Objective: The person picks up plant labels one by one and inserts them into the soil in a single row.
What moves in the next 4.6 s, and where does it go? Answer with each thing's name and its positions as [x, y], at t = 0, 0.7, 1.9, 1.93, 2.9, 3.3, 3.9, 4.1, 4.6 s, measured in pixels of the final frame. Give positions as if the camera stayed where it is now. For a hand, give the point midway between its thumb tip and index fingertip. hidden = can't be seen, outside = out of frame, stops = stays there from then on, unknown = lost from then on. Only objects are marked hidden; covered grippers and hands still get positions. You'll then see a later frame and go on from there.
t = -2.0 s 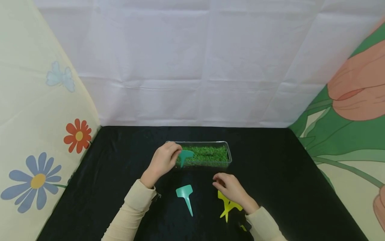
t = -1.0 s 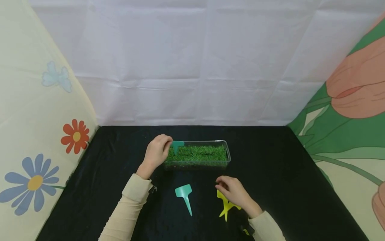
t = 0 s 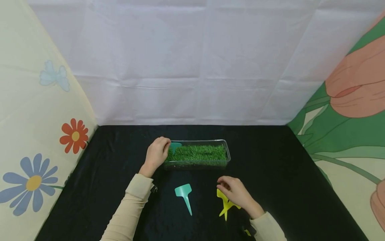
left hand: [178, 143] [179, 147] [178, 147] [178, 147] [170, 147] [162, 155] [152, 163] [151, 164] [149, 165]
right hand: [225, 186] [225, 186] [225, 186] [225, 186] [225, 187] [225, 187] [222, 185] [220, 183] [211, 182]

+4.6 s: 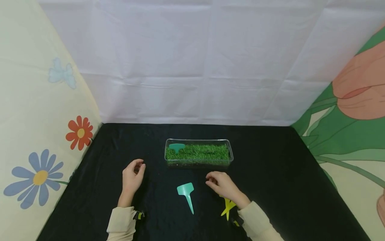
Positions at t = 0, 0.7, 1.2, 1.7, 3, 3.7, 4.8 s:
teal plant label: [186, 192] [186, 192] [186, 192] [186, 192] [187, 191] [188, 188] [189, 180]
right hand: [214, 181] [202, 182] [197, 183] [196, 186] [198, 187] [199, 181] [201, 175]

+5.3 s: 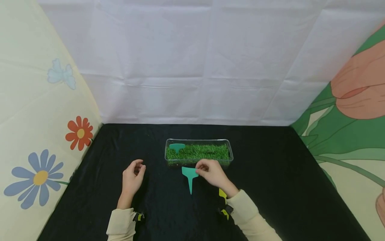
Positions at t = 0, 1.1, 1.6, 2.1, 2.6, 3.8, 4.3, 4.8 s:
teal plant label: [190, 175] [191, 172] [191, 172] [190, 172] [190, 172] [192, 171] [192, 165] [192, 159]
left hand: [151, 164] [170, 159] [186, 161] [195, 167] [198, 169] [199, 168] [199, 163] [197, 155]
right hand: [203, 170] [204, 168] [204, 169] [204, 169] [204, 169] [209, 171] [217, 178] [225, 183]

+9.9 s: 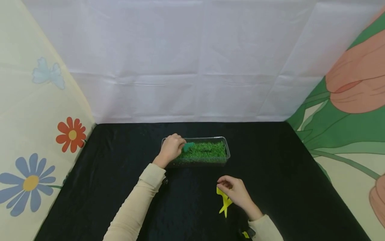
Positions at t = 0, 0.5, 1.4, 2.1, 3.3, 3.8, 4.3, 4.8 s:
left hand: [193, 144] [193, 144] [194, 144] [193, 144] [179, 161] [179, 166] [175, 169] [174, 170]

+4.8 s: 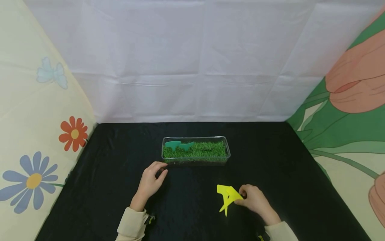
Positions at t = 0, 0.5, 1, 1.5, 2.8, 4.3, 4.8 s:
yellow plant label: [233, 196] [233, 195] [233, 194] [229, 189] [214, 171] [206, 167] [205, 166]
left hand: [175, 169] [176, 169] [176, 169] [180, 170] [210, 167] [215, 164] [213, 163]
right hand: [245, 200] [246, 199] [246, 197] [245, 190] [229, 173] [219, 166] [216, 165]

